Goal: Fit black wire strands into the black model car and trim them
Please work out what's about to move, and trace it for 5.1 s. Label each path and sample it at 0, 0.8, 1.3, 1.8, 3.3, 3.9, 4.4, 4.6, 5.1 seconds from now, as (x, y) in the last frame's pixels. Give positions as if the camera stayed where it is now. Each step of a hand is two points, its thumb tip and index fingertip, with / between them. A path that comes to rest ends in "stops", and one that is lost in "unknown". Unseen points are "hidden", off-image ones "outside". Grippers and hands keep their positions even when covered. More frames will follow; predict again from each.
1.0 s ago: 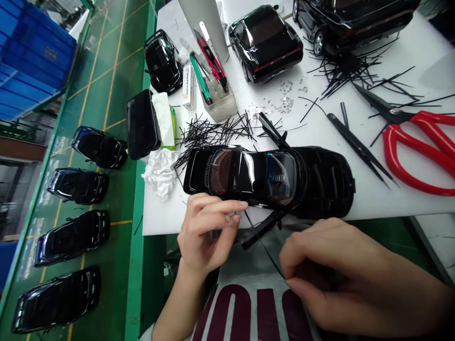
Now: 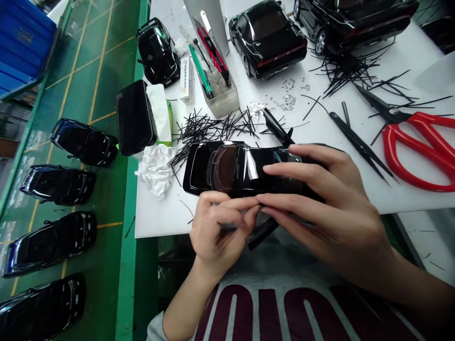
black model car with open doors: (264, 172) (258, 174) (253, 174) (243, 177) (247, 174) (238, 178) (237, 183) (238, 180) (250, 183)
red-handled scissors: (405, 133) (405, 133) (405, 133) (405, 133) (405, 133) (405, 133) (405, 133) (400, 141) (374, 183)
thin black wire strand: (257, 205) (241, 204) (240, 202) (239, 207) hidden hidden hidden hidden hidden
left hand: (253, 205)/(245, 229) (227, 205)/(210, 218) (238, 201)/(222, 207) (231, 207)/(213, 208) (241, 208)/(247, 218) (251, 208)/(255, 223) (241, 200)/(230, 226) (237, 197)/(227, 222) (236, 195)/(224, 219)
right hand: (275, 202)/(261, 202) (277, 200)/(284, 221) (283, 202)/(274, 208) (277, 206)/(274, 210) (285, 205)/(279, 219) (287, 203)/(277, 214) (378, 130)/(368, 111) (410, 143)/(417, 128) unknown

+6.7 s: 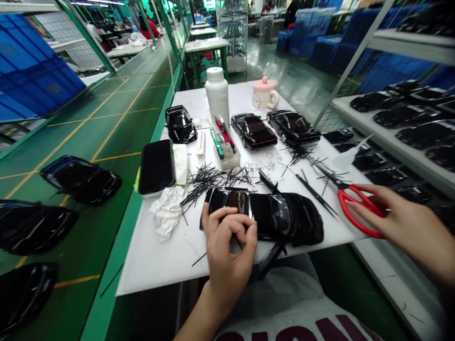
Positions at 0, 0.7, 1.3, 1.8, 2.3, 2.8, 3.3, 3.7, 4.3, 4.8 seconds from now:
black model car with open doors: (263, 215) (256, 215) (244, 215) (244, 215) (244, 215) (244, 215) (244, 215) (246, 219) (259, 211) (262, 211)
translucent glue bottle: (346, 158) (344, 175) (317, 251) (304, 255) (304, 256) (304, 255) (305, 256) (336, 229) (350, 153) (352, 161)
left hand: (245, 226)/(242, 246) (239, 230)/(235, 248) (238, 236)/(233, 255) (237, 235)/(231, 255) (237, 235)/(231, 255) (238, 236)/(231, 256) (237, 234)/(230, 256) (237, 234)/(230, 256) (244, 229)/(243, 251) (254, 230)/(255, 249)
right hand: (348, 207)/(351, 192) (333, 174)/(347, 164) (293, 241)/(284, 241) (276, 248)/(271, 251) (276, 248)/(272, 251) (277, 248)/(273, 251) (280, 249)/(273, 249) (355, 215)/(325, 226) (338, 158)/(337, 155) (319, 202)/(321, 201)

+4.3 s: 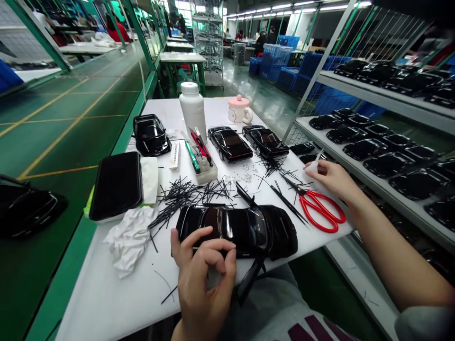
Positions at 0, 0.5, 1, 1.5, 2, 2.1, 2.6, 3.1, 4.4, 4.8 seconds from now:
long flat black tool: (289, 204) (284, 202) (316, 215) (301, 222) (308, 250) (307, 254) (308, 258) (303, 259) (299, 268) (294, 262)
left hand: (223, 251)/(222, 279) (234, 251)/(235, 275) (235, 255)/(234, 278) (235, 256)/(233, 279) (217, 258)/(214, 277) (222, 257)/(217, 271) (229, 253)/(222, 255) (237, 250)/(225, 250) (232, 252)/(222, 253) (232, 250)/(222, 253)
right hand: (305, 170)/(304, 168) (293, 213)/(294, 211) (283, 242)/(289, 231) (265, 245)/(270, 241) (269, 261)/(269, 268) (267, 260)/(269, 268) (266, 256)/(264, 264) (262, 260)/(261, 263) (263, 265)/(257, 271) (260, 263)/(258, 270)

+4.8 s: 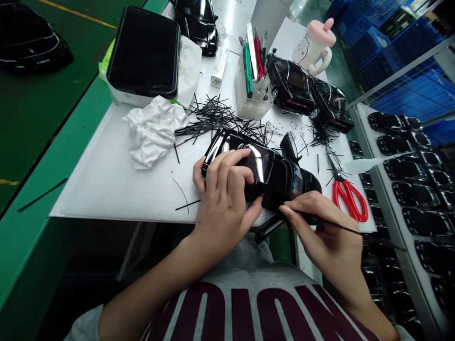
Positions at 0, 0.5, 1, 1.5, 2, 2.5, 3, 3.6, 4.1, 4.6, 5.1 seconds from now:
long flat black tool: (340, 227) (344, 227) (342, 227) (339, 221) (345, 222) (341, 222) (345, 223) (346, 231) (351, 218) stops
right hand: (283, 215)/(284, 219) (286, 214)/(287, 219) (286, 214)/(286, 218) (283, 210)/(281, 214) (286, 211)/(285, 213) (285, 211)/(284, 212) (284, 211)/(285, 213) (284, 215)/(286, 213) (288, 209)/(287, 210) (288, 212)/(290, 207) (290, 211)/(291, 208)

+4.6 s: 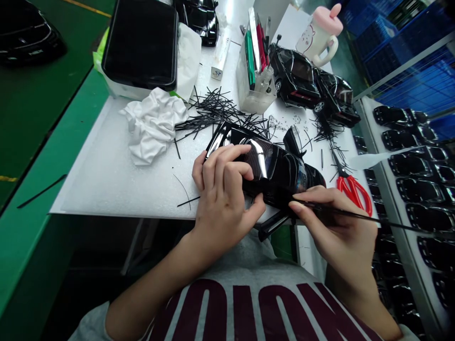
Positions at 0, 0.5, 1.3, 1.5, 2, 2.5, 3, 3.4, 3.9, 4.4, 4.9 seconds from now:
long flat black tool: (357, 216) (360, 215) (344, 213) (347, 212) (357, 219) (353, 217) (352, 220) (354, 222) (360, 224) (350, 224) (354, 226)
left hand: (255, 190)/(256, 186) (255, 190)/(256, 186) (264, 192)/(259, 185) (269, 189)/(263, 180) (260, 188)/(258, 185) (256, 196)/(257, 187) (265, 196)/(273, 206) (271, 198)/(279, 207) (261, 196)/(274, 207) (266, 196)/(275, 210) (268, 197)/(263, 210)
right hand: (292, 208)/(294, 203) (293, 207)/(295, 204) (286, 204)/(286, 211) (288, 204)/(289, 209) (292, 207)/(293, 210) (289, 207)/(290, 209) (289, 209)/(290, 212) (291, 209)/(292, 214) (293, 209)/(295, 214) (289, 210)/(291, 213) (293, 205)/(298, 215)

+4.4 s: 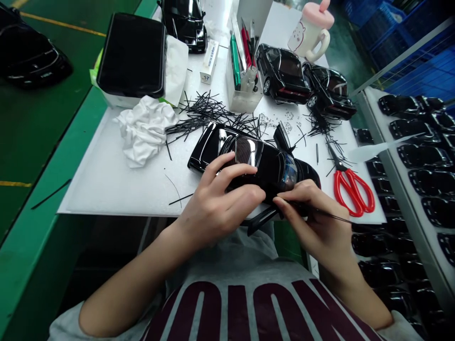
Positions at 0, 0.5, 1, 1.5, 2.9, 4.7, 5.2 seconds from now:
long flat black tool: (334, 217) (345, 216) (337, 214) (336, 213) (322, 209) (387, 156) (329, 173)
left hand: (252, 192)/(260, 205) (253, 193)/(249, 206) (251, 196)/(249, 211) (241, 188)/(239, 185) (242, 189)/(234, 184) (238, 186)/(235, 183) (231, 184)/(229, 185)
right hand: (277, 205)/(277, 208) (279, 200)/(282, 210) (273, 198)/(279, 208) (275, 198)/(278, 208) (275, 199)/(275, 204) (334, 185)/(350, 192) (293, 101)/(303, 94)

